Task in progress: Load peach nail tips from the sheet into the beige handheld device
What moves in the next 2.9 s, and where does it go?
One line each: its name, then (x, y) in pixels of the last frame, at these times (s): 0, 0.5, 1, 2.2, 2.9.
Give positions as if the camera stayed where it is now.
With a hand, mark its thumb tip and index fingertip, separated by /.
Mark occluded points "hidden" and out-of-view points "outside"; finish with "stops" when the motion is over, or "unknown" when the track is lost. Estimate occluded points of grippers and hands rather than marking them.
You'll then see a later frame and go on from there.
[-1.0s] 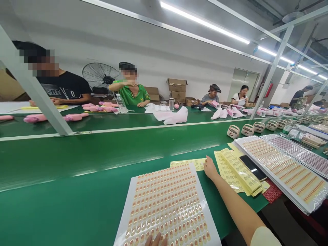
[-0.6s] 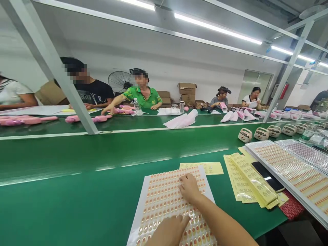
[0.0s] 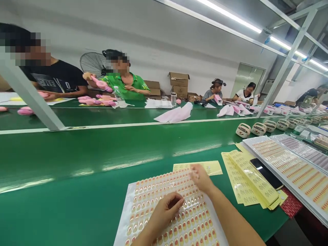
right hand: (193, 174)/(189, 168) (210, 167)/(207, 168) (210, 166)/(209, 169) (213, 160)/(211, 164) (209, 168)/(209, 165)

